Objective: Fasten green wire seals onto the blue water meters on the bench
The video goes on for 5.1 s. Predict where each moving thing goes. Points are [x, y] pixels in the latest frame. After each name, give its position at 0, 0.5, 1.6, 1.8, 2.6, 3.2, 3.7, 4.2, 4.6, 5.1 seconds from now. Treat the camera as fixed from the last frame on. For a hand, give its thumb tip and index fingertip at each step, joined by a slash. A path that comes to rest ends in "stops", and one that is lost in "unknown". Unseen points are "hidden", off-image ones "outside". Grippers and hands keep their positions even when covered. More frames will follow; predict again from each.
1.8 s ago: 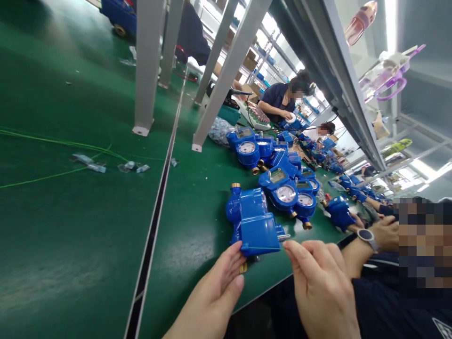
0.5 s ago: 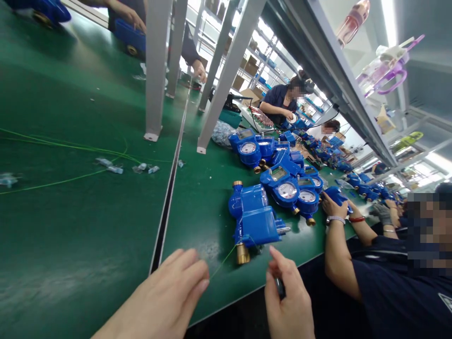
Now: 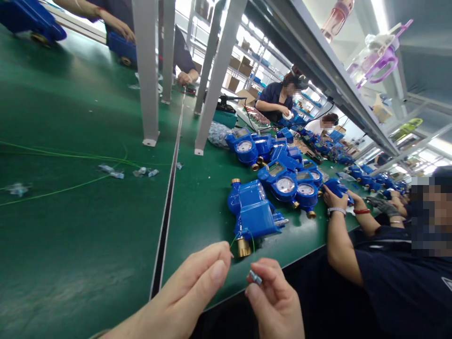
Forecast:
blue water meter: [252, 212] [252, 212] [252, 212] [252, 212] [252, 212] [252, 212] [252, 212] [252, 212] [252, 212] [240, 217]
green wire seal: [254, 276] [253, 272] [253, 273] [250, 274] [244, 274] [240, 273] [238, 272] [237, 266] [239, 267] [250, 285]
left hand: [226, 264]/[228, 286] [238, 267]/[238, 281] [234, 271]/[238, 285] [235, 272]/[238, 288] [242, 272]/[248, 267] [242, 267]/[247, 284] [239, 268]/[242, 286] [240, 262]/[240, 287] [240, 261]/[242, 283] [250, 284]/[257, 291]
right hand: [256, 285]/[256, 271] [266, 269]/[250, 265] [268, 278]/[254, 265] [262, 281]/[252, 266] [255, 272]/[251, 262] [245, 275]/[237, 289] [242, 279]/[229, 283] [242, 273]/[224, 292] [247, 268]/[233, 273] [269, 256]/[280, 234]

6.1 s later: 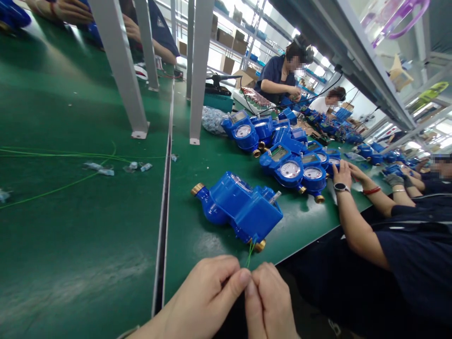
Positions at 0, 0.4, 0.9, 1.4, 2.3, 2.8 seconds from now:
green wire seal: [249, 264] [247, 259] [251, 253] [253, 251] [255, 252] [256, 248]
left hand: [247, 271]/[233, 298] [247, 269]/[243, 290] [254, 259]/[247, 284] [256, 253]/[251, 276] [258, 238]/[258, 262] [258, 230]/[259, 254]
right hand: [254, 290]/[249, 305] [251, 271]/[250, 300] [254, 273]/[249, 287] [260, 263]/[251, 279] [257, 260]/[254, 255] [256, 256]/[255, 248]

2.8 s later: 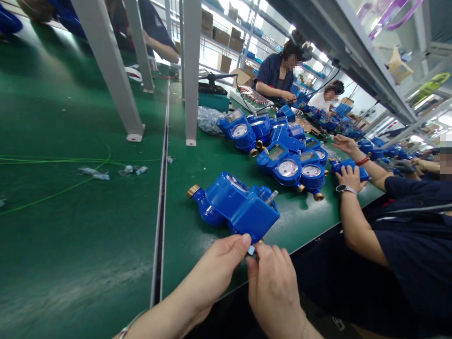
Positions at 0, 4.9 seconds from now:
blue water meter: [237, 207] outside
green wire seal: [251, 250] outside
blue water meter: [281, 163] [274, 213]
left hand: [252, 232]/[255, 256] [144, 267]/[154, 207]
right hand: [252, 258]/[251, 249] [288, 230]/[295, 211]

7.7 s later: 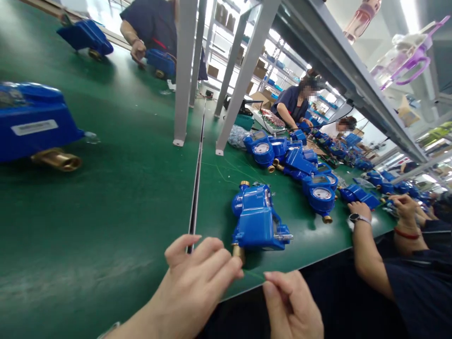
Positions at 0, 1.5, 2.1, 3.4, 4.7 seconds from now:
blue water meter: [256, 221] [249, 216] [262, 211] [270, 207] [270, 207]
green wire seal: [254, 275] [253, 237] [249, 255] [287, 278] [282, 275]
left hand: [239, 265]/[240, 268] [227, 240]/[238, 229] [227, 268]/[227, 286] [270, 270]/[272, 282] [273, 267]/[270, 280]
right hand: [266, 286]/[264, 278] [265, 239]/[264, 239] [284, 234]/[282, 222] [295, 276]/[294, 269] [283, 288]/[287, 266]

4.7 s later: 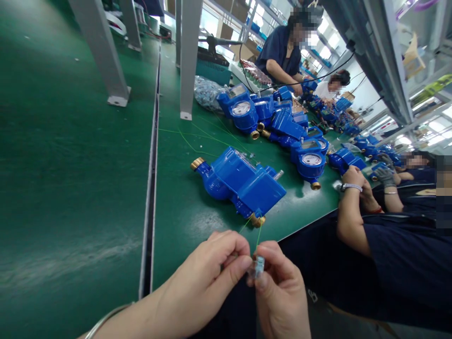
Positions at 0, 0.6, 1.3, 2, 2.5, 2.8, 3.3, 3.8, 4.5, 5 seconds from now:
green wire seal: [259, 266] [259, 265] [255, 268] [253, 261] [251, 259] [249, 261] [250, 256] [234, 262] [241, 260] [244, 251]
left hand: [247, 257]/[244, 272] [245, 255]/[247, 274] [257, 263]/[247, 241] [256, 262]/[260, 267] [253, 258]/[256, 271] [250, 259]/[255, 279] [250, 256]/[260, 272] [237, 239]/[220, 275] [238, 246]/[233, 270] [248, 231]/[238, 260]
right hand: [259, 282]/[265, 254] [268, 268]/[260, 253] [262, 271]/[258, 257] [255, 276]/[255, 261] [254, 272]/[249, 264] [253, 259]/[244, 285] [254, 255]/[253, 290] [242, 273]/[240, 286] [242, 271]/[237, 259] [247, 261]/[241, 251]

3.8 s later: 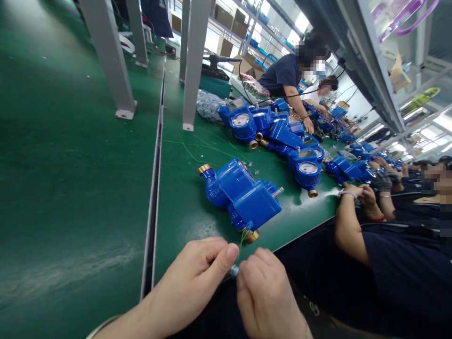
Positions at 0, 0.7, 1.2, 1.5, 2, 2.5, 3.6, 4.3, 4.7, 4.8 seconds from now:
blue water meter: [240, 196] [240, 196] [240, 196] [240, 196] [240, 196] [242, 195] [242, 194] [231, 208] [141, 216] [137, 214]
green wire seal: [235, 269] [241, 268] [244, 258] [246, 255] [245, 252] [247, 249] [247, 235] hidden hidden hidden
left hand: [238, 247]/[221, 282] [239, 254]/[234, 277] [249, 239]/[239, 268] [249, 237]/[243, 261] [249, 236]/[242, 259] [249, 233]/[245, 253] [250, 218]/[246, 242] [201, 230]/[199, 201] [74, 209]/[105, 192] [53, 202]/[97, 191]
right hand: [243, 280]/[240, 294] [243, 278]/[237, 267] [247, 269]/[241, 259] [252, 254]/[238, 275] [251, 248]/[246, 270] [252, 245]/[244, 264] [250, 239]/[240, 248] [236, 239]/[270, 205] [193, 251]/[185, 224] [234, 190]/[226, 178]

